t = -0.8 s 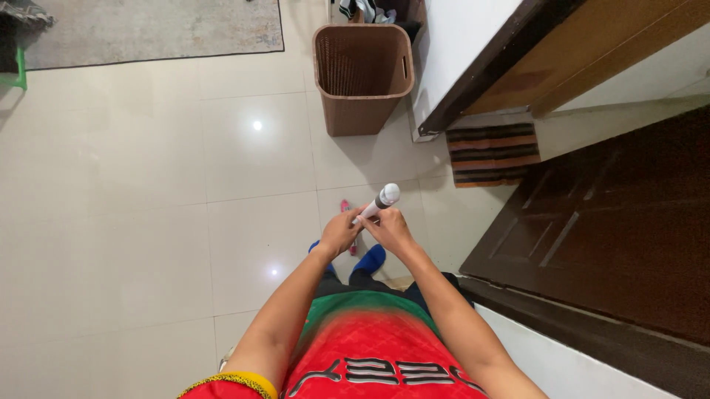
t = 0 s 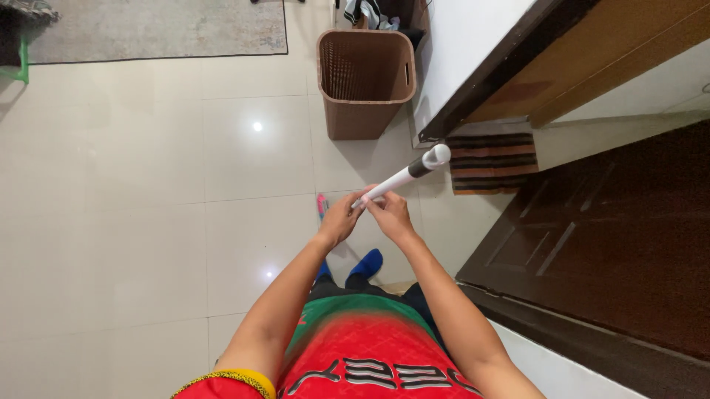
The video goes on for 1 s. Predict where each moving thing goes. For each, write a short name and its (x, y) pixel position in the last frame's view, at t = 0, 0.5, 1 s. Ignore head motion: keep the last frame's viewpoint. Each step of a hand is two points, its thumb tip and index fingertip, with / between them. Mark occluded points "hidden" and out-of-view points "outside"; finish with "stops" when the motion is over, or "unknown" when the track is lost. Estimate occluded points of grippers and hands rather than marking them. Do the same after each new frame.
right hand: (364, 200)/(363, 192) (373, 187)/(373, 183) (372, 189)/(372, 184)

